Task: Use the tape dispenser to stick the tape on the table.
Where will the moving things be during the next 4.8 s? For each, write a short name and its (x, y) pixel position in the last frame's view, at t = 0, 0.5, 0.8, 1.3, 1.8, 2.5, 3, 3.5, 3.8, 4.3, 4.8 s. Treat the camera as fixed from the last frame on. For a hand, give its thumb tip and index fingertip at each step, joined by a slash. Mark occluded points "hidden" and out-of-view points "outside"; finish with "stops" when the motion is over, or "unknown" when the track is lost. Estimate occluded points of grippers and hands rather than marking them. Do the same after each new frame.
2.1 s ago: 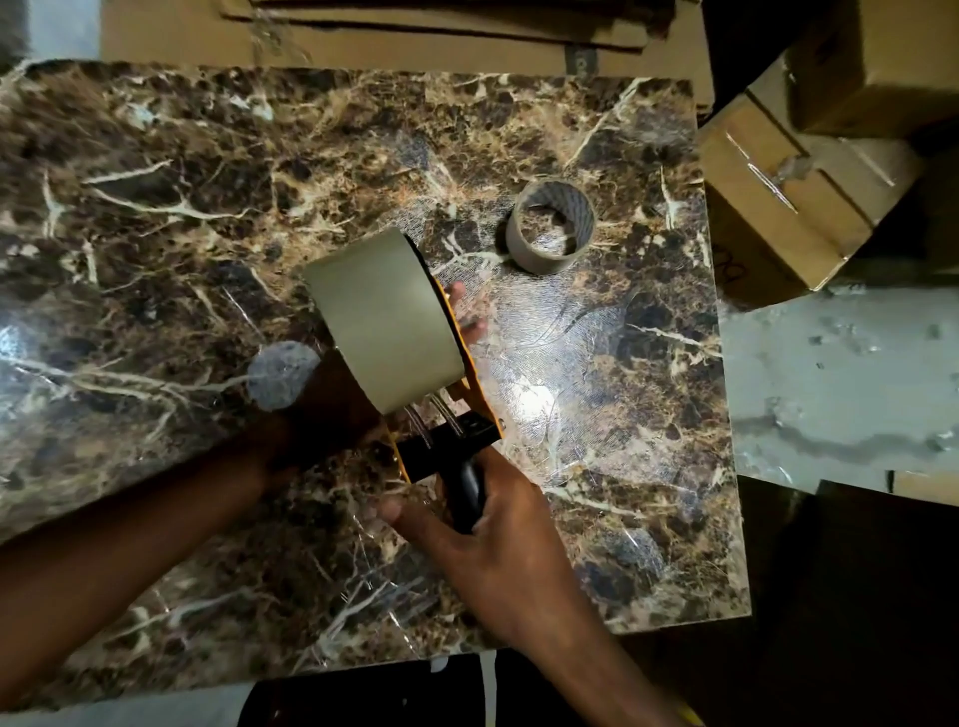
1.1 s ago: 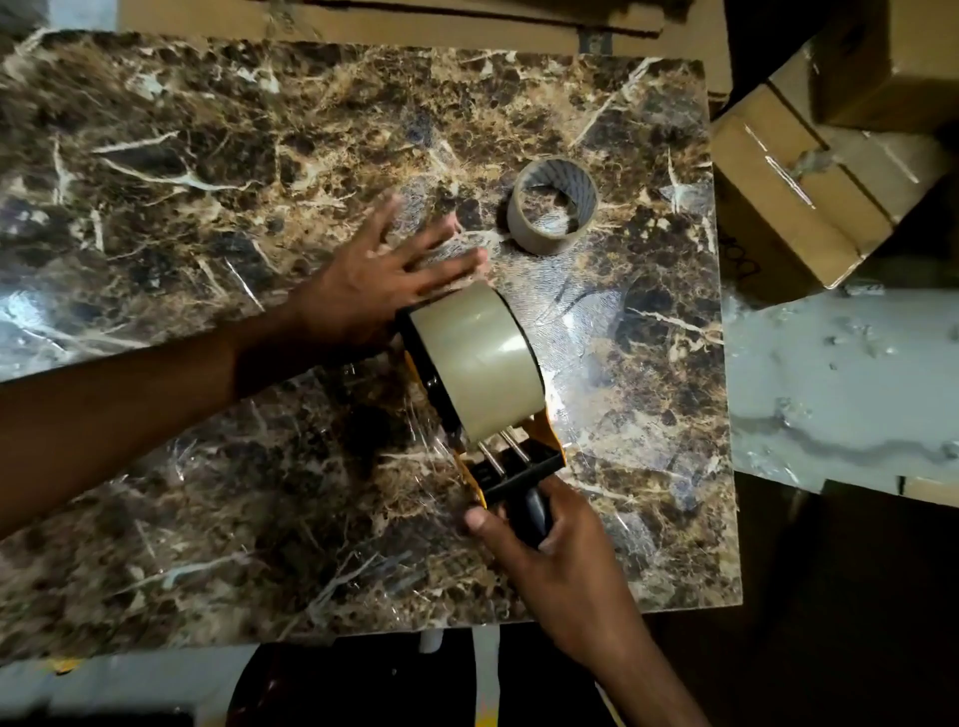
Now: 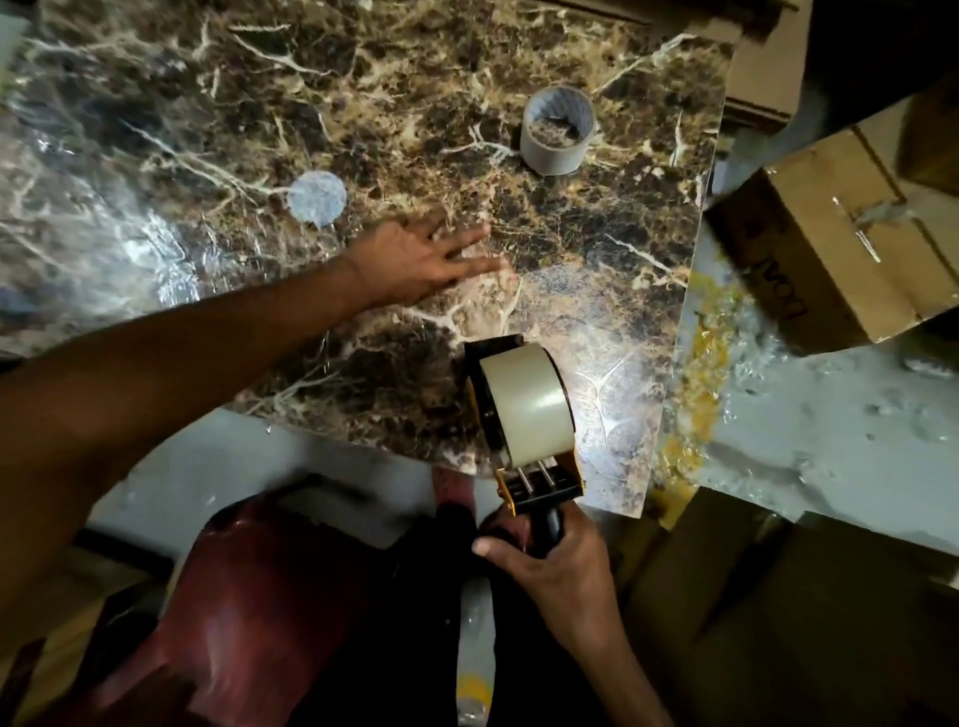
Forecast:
orange and black tape dispenser with tape roll: (524, 438) (511, 458) (511, 459) (515, 458) (521, 459) (562, 486) (588, 472) (560, 480) (539, 499) (551, 548) (542, 546)
left hand: (435, 282)/(509, 260) (421, 250)/(468, 217) (500, 323)/(475, 289) (451, 328)/(515, 301) (476, 354)/(506, 292) (492, 368)/(507, 290) (490, 368)/(508, 289) (482, 374)/(507, 333) (458, 405)/(504, 327) (516, 417)/(530, 349) (484, 441)/(536, 427)
right hand: (467, 553)/(516, 519) (461, 564)/(502, 535) (464, 560)/(505, 536) (472, 554)/(509, 544) (481, 561)/(512, 551) (527, 576)/(540, 594) (543, 551)/(553, 594) (525, 572)/(538, 583) (518, 580)/(525, 591) (529, 623)/(536, 630) (529, 621)/(536, 595)

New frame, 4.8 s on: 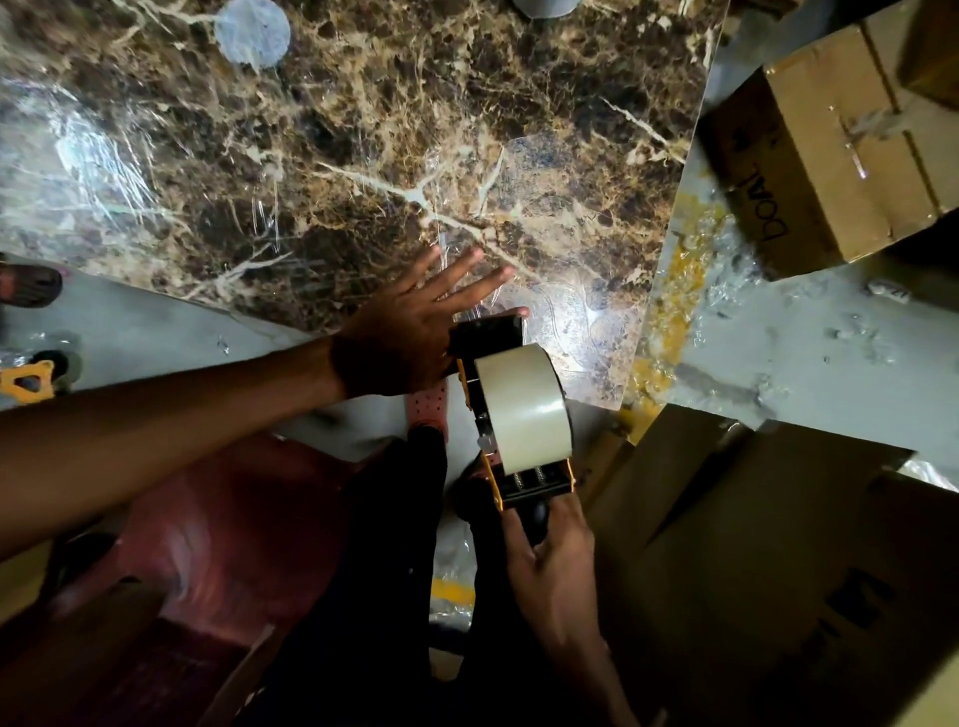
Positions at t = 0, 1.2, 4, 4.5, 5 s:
orange and black tape dispenser with tape roll: (520, 435) (550, 484) (591, 557) (709, 480) (641, 363)
left hand: (460, 329)/(517, 314) (512, 385)/(532, 301) (530, 370)/(559, 295) (535, 372)/(562, 300) (547, 264)/(568, 291)
right hand: (506, 503)/(513, 482) (517, 567)/(531, 565) (537, 584)/(555, 586) (591, 527)/(609, 527) (539, 451)/(543, 456)

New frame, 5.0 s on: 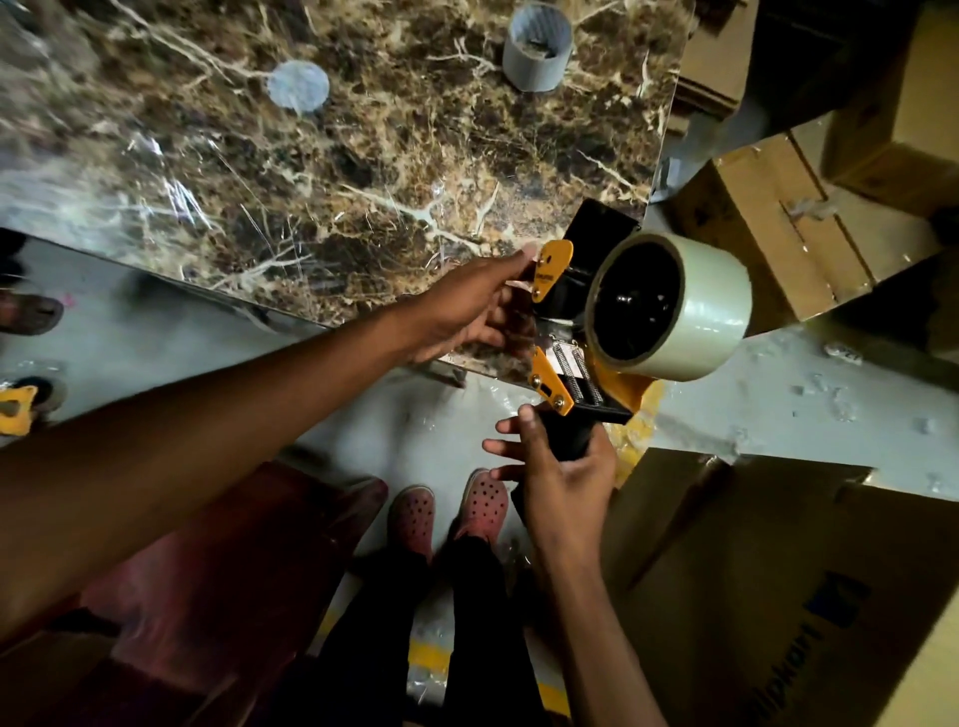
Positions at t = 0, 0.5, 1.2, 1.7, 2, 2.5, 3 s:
orange and black tape dispenser with tape roll: (614, 333) (606, 309) (550, 237) (454, 166) (419, 159) (436, 168) (441, 167)
left hand: (535, 253)/(552, 284) (519, 307)/(524, 306) (471, 222)/(470, 170) (411, 127)/(383, 67) (377, 132)/(345, 59) (400, 144)/(368, 91) (413, 164)/(373, 93)
right hand: (527, 411)/(530, 412) (533, 388)/(538, 389) (532, 302)/(533, 298) (442, 244)/(450, 222) (406, 236)/(434, 217) (422, 237)/(464, 247) (443, 213)/(484, 212)

